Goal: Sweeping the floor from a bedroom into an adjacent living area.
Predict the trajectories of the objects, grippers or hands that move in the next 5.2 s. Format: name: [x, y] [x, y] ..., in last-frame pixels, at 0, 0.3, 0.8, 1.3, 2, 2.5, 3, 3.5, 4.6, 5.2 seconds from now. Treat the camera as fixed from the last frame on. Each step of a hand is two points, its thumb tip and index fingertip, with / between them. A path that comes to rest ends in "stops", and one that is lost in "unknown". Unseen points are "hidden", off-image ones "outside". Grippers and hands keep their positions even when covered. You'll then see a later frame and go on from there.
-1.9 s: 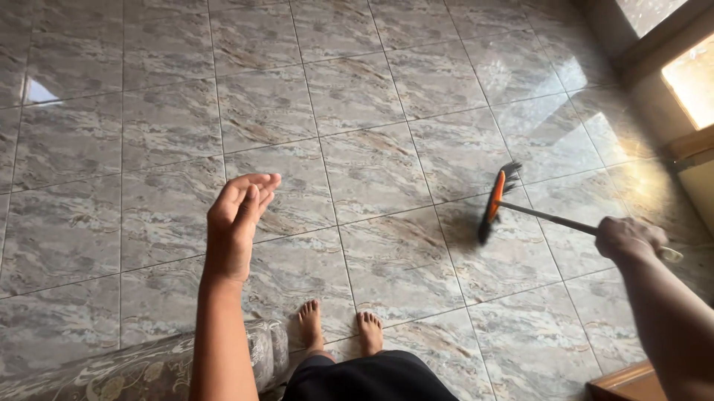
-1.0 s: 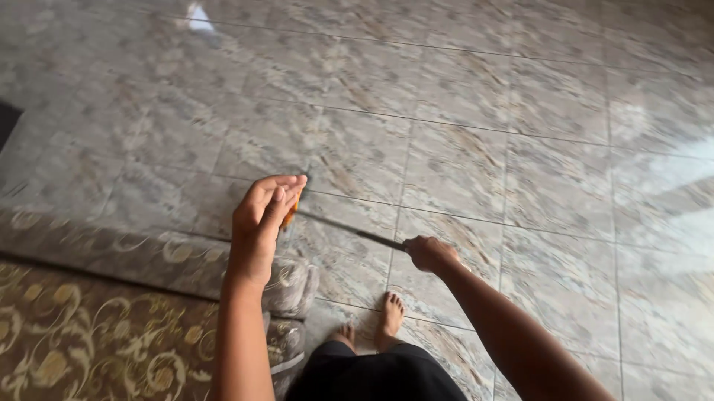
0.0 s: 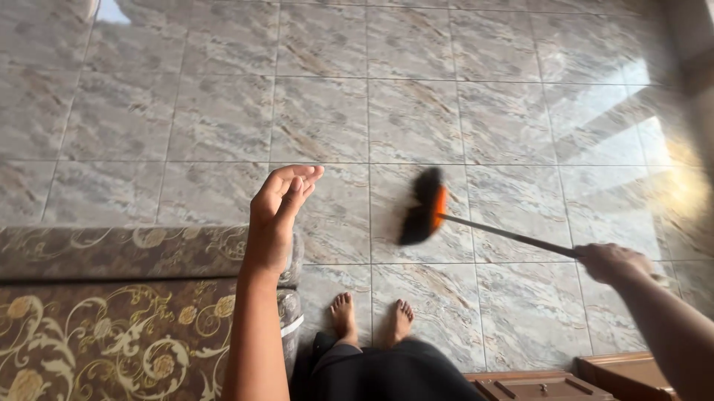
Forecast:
broom with orange head and black bristles: [502, 233] [573, 241] [469, 200] [400, 260] [554, 259] [561, 258] [485, 258] [436, 160] [270, 94] [216, 71]
left hand: [298, 178]/[312, 172] [328, 175]/[340, 169] [333, 163]/[343, 159] [289, 187]/[300, 176] [335, 170]/[345, 163] [314, 130]/[332, 130] [372, 129]/[384, 134] outside outside outside
right hand: [581, 253]/[575, 250] [638, 267]/[641, 278] [550, 238]/[545, 231] [476, 275]/[460, 263] [634, 291]/[623, 287] [597, 319]/[594, 331] [496, 300]/[489, 310] [427, 177]/[422, 181] [237, 87]/[233, 84] [166, 58]/[167, 57]

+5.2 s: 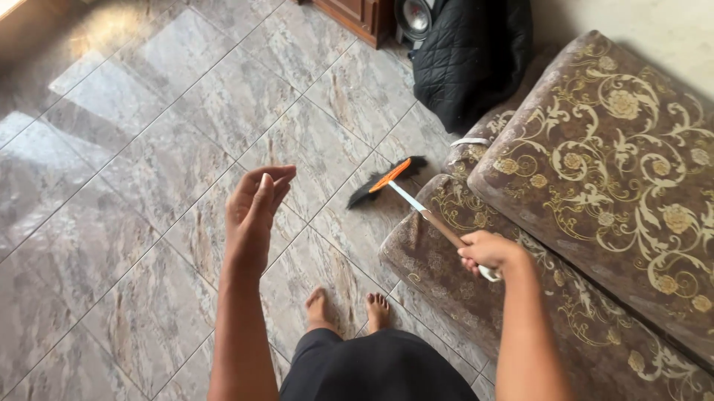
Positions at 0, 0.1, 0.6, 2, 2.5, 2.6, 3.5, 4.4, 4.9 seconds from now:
broom with orange head and black bristles: [422, 209] [429, 217] [382, 229] [354, 214] [365, 163] [370, 141] [322, 32] outside outside
left hand: [267, 179]/[283, 171] [262, 170]/[280, 164] [165, 189]/[187, 179] outside/[5, 256] [34, 146]/[69, 138] [81, 91]/[109, 87] outside outside outside
right hand: [459, 252]/[457, 254] [475, 259]/[472, 262] [420, 271]/[416, 263] [377, 261]/[373, 259] [386, 202]/[385, 203] [391, 181]/[391, 181] [360, 60]/[359, 56] [400, 14]/[402, 15] outside

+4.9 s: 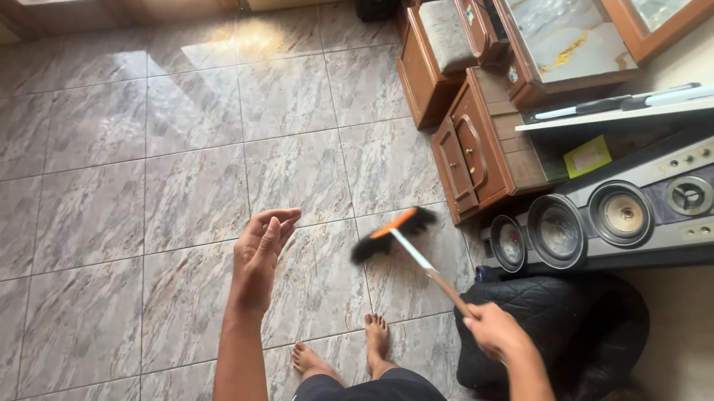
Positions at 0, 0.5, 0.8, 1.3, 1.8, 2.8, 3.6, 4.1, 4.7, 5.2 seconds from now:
broom with orange head and black bristles: [427, 267] [393, 158] [409, 169] [426, 198] [350, 72] [349, 204] [351, 123] [330, 49] [246, 200] [267, 160]
left hand: [273, 220]/[289, 211] [240, 227]/[256, 217] [213, 237]/[231, 223] [248, 170]/[263, 166] [190, 81]/[205, 83] [273, 221]/[271, 213] [318, 301]/[304, 289] [308, 294]/[295, 284] [139, 261]/[142, 248] [10, 272]/[27, 261]
right hand: [467, 320]/[463, 317] [415, 192]/[415, 194] [444, 217]/[443, 210] [468, 243]/[464, 243] [384, 94]/[386, 99] [360, 140]/[360, 139] [359, 83]/[366, 65] [341, 35]/[345, 29] [284, 159]/[290, 157] [290, 127]/[299, 117]

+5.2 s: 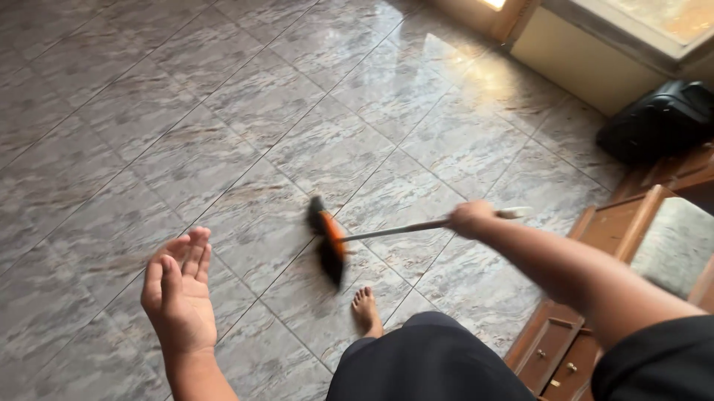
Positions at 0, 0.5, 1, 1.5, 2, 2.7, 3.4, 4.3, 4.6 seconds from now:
broom with orange head and black bristles: [402, 229] [541, 167] [554, 187] [571, 198] [681, 119] [711, 36] [507, 93] [625, 13] [553, 31]
left hand: [167, 255]/[185, 241] [247, 208]/[261, 200] [305, 156]/[316, 155] [371, 129]/[373, 130] [530, 45]/[518, 48] outside outside outside/[458, 2] [467, 28]/[445, 33]
right hand: [446, 228]/[460, 225] [570, 172]/[575, 173] [615, 186]/[635, 186] [635, 186]/[639, 181] outside outside [560, 74]/[570, 78] [620, 14]/[631, 18] [577, 28]/[588, 33]

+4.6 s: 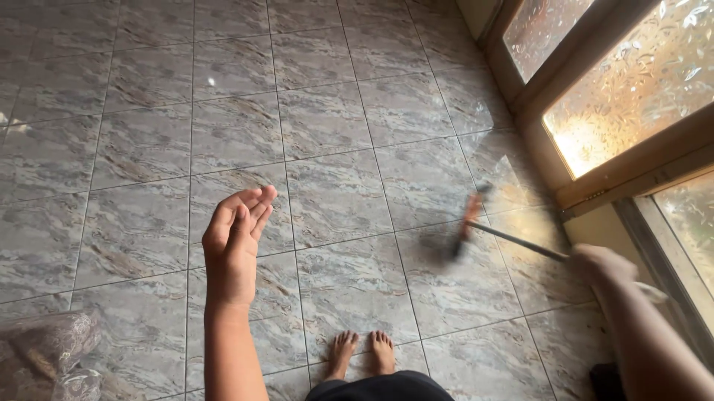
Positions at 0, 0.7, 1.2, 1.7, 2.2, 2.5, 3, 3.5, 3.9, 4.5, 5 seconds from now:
broom with orange head and black bristles: [524, 243] [228, 222] [263, 180] [369, 173] [435, 219] [336, 200] [223, 179] [283, 134] [395, 155] [400, 245] [219, 169]
left hand: [241, 206]/[256, 193] [35, 180]/[65, 168] [32, 89]/[52, 90] [67, 52]/[92, 59] outside/[34, 184] outside/[6, 195] outside/[2, 129] [38, 38]/[55, 38] [72, 31]/[93, 36] [6, 139]/[32, 135] [16, 127]/[40, 124]
right hand: [546, 257]/[555, 269] [270, 221]/[287, 221] [299, 175]/[313, 176] [413, 176]/[426, 178] [456, 232]/[463, 235] [368, 232]/[371, 240] [273, 190]/[275, 190] [323, 130]/[325, 132] [436, 164]/[440, 166] [428, 285]/[432, 296] [262, 190]/[271, 191]

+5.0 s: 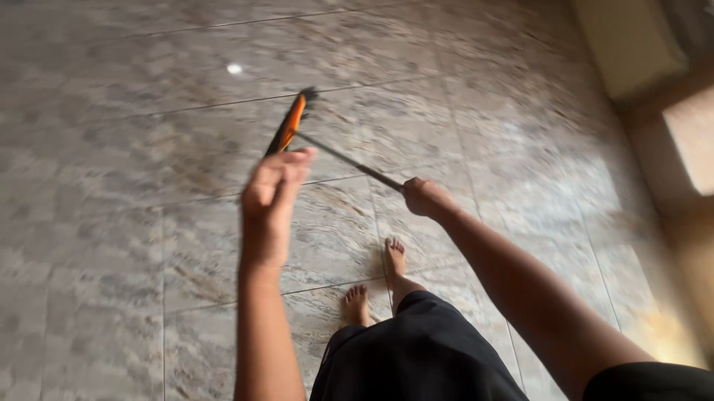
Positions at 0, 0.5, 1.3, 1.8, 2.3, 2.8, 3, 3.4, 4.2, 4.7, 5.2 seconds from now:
broom with orange head and black bristles: [357, 166] [382, 155] [640, 127] [540, 6] outside outside outside outside outside outside outside
left hand: [287, 164]/[297, 154] [296, 47]/[314, 50] outside outside outside outside outside outside outside outside outside
right hand: [408, 192]/[412, 192] [433, 157]/[438, 160] [707, 138]/[704, 153] [590, 17]/[598, 33] outside outside outside outside outside outside outside

